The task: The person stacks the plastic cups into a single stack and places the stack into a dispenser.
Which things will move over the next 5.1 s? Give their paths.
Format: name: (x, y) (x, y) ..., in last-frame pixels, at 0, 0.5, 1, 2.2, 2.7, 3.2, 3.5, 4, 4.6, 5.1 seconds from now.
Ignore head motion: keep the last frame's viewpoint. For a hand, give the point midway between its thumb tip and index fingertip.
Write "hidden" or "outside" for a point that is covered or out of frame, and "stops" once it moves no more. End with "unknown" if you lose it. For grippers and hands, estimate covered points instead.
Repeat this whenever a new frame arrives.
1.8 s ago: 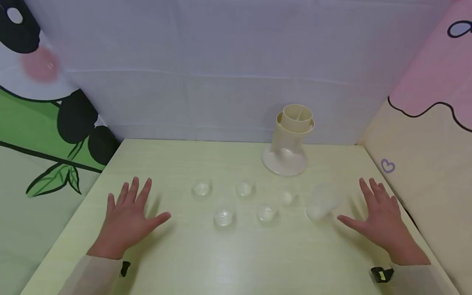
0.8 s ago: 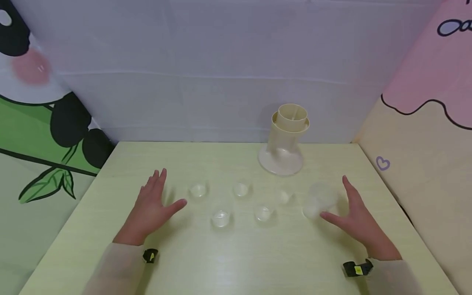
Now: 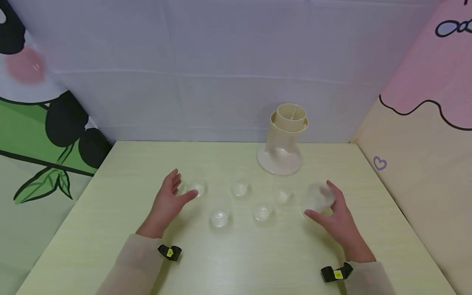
clear plastic cup: (195, 184) (194, 184) (195, 182) (210, 162) (262, 161) (305, 171) (315, 173) (325, 177) (328, 187) (324, 194)
left hand: (180, 179) (185, 178) (187, 177) (208, 156) (261, 157) (300, 169) (309, 173) (320, 173) (323, 184) (316, 189)

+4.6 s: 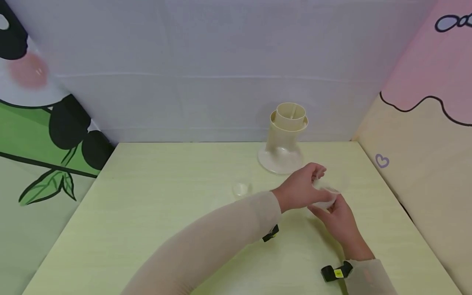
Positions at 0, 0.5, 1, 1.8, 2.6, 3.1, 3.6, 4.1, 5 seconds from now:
clear plastic cup: (328, 185) (324, 192) (321, 195) stops
left hand: (323, 182) (316, 187) (314, 190) (259, 205) (212, 197) (199, 203) (206, 204) (213, 202) (215, 197)

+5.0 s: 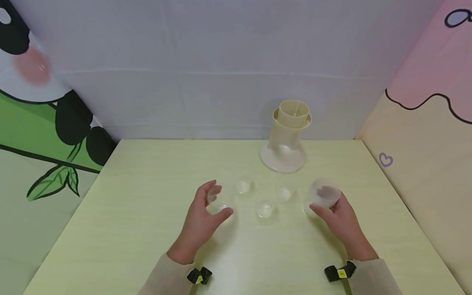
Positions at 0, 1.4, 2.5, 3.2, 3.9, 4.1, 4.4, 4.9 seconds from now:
clear plastic cup: (221, 200) (261, 179) (312, 177) (327, 173) (334, 178) (334, 180) (333, 183) (329, 191)
left hand: (218, 194) (260, 173) (309, 173) (324, 167) (330, 172) (328, 175) (328, 176) (324, 178)

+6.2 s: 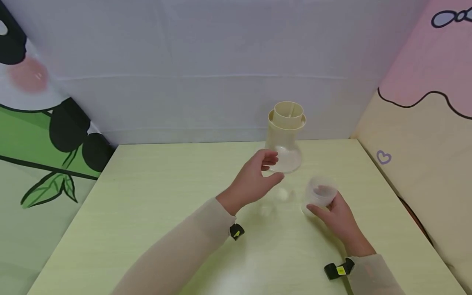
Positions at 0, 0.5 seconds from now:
left hand: (273, 163) (239, 156)

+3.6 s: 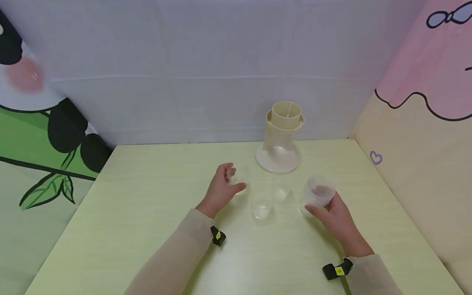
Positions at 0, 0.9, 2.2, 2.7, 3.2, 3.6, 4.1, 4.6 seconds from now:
clear plastic cup: (238, 179) (238, 169) (277, 164) (297, 172) (308, 173) (314, 173) (323, 174) (324, 174)
left hand: (232, 173) (233, 164) (272, 163) (293, 172) (303, 171) (307, 170) (317, 170) (320, 169)

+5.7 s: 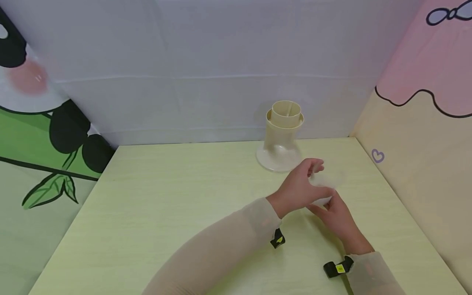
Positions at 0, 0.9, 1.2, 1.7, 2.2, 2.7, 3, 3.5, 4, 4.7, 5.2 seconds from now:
left hand: (321, 174) (315, 180) (315, 182) (303, 180) (278, 181) (259, 183) (252, 184) (251, 188) (253, 189) stops

